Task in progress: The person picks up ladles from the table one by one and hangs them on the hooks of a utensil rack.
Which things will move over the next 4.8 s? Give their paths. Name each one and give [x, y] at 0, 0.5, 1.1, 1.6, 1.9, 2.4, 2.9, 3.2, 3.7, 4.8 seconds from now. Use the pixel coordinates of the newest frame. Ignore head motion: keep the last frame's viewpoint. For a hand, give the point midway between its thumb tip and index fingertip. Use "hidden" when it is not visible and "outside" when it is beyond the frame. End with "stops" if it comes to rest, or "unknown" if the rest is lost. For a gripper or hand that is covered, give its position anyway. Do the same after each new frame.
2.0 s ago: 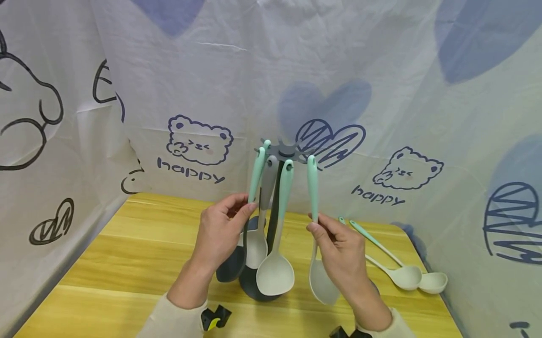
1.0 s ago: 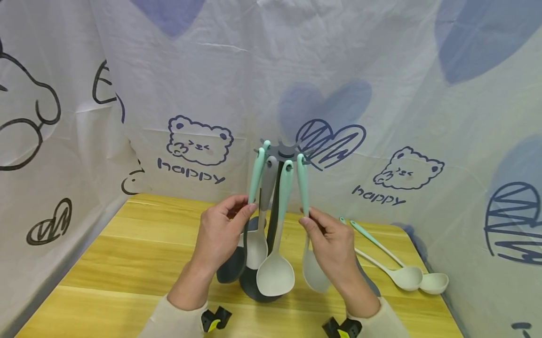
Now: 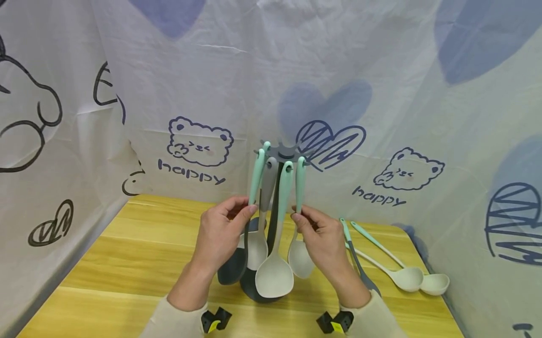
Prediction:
dark gray ladle with mint handle: [357, 263] [357, 263] [357, 263] [357, 263] [355, 265] [356, 264] [357, 254] [352, 240] [344, 239] [330, 210]
right hand: [289, 210] [311, 209] [344, 217] [347, 238] [347, 244] [347, 242] [348, 239] [345, 233] [331, 216] [318, 199]

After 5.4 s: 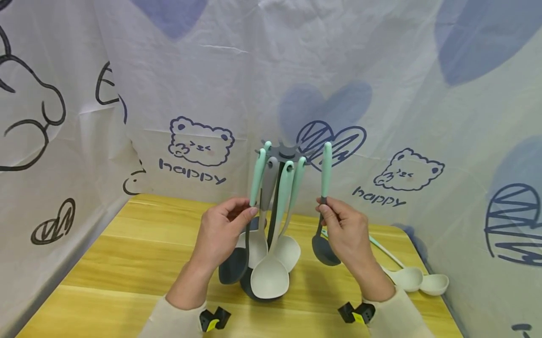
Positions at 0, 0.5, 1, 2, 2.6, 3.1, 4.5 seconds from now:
dark gray ladle with mint handle: [323, 208] [321, 208] [318, 206] [303, 204] stops
left hand: [254, 206] [255, 206] [255, 207] [254, 207] [254, 204] [255, 204] [271, 215]
right hand: [315, 201] [312, 202] [309, 200] [296, 199] [294, 199] [293, 201] [305, 209]

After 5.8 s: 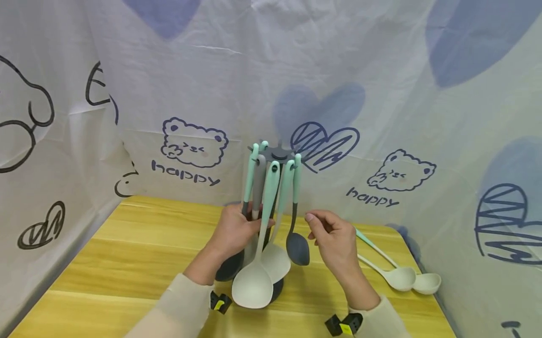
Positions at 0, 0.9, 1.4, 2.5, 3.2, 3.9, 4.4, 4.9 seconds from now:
white ladle with mint handle: [278, 225] [273, 234] stops
dark gray ladle with mint handle: [295, 212] [296, 233] [293, 232] stops
left hand: [267, 219] [267, 225] [267, 215] [247, 208] [255, 219] stops
right hand: [302, 214] [298, 217] [291, 221] [289, 222] [320, 225] [339, 238] [344, 246] [347, 247]

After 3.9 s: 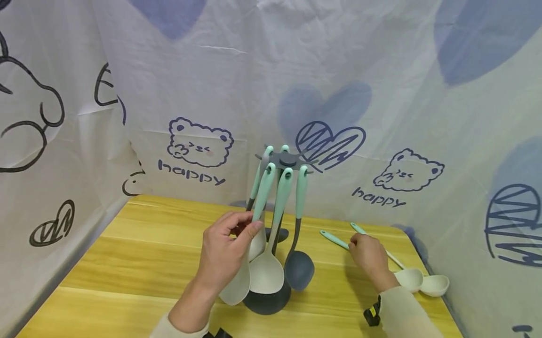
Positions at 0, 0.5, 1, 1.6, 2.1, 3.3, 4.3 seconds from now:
white ladle with mint handle: [364, 255] [370, 259] [370, 259] [369, 261] [353, 243] [329, 225] [321, 219]
right hand: [344, 239] [350, 246] [352, 247] [350, 248] [335, 230] [321, 212] [314, 208]

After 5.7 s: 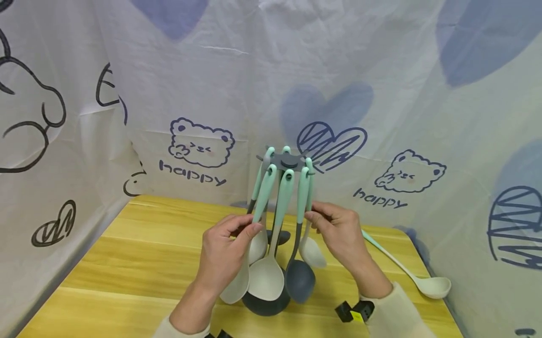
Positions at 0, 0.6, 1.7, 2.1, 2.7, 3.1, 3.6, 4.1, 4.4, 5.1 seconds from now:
deep white ladle with mint handle: [398, 263] [398, 263] [398, 263] [398, 263] [397, 262] [396, 261] [393, 264] [374, 254] [353, 233] [322, 206]
right hand: [302, 207] [302, 210] [332, 222] [345, 229] [371, 244] [375, 251] [373, 250] [358, 242] [339, 222] [315, 199]

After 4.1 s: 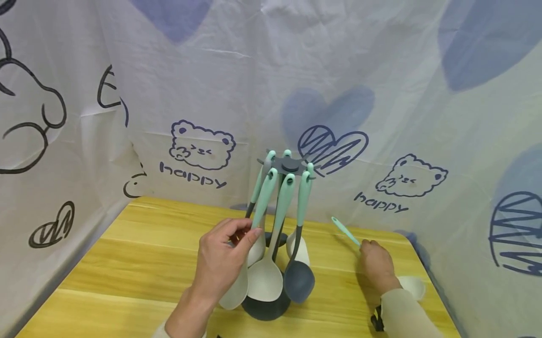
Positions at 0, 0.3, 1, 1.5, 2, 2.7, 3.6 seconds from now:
deep white ladle with mint handle: [374, 258] [354, 237] [323, 211] [317, 205] [314, 205] [308, 207] [304, 211]
right hand: [358, 246] [340, 225] [316, 202] [309, 198] [306, 199] [302, 202] [298, 206]

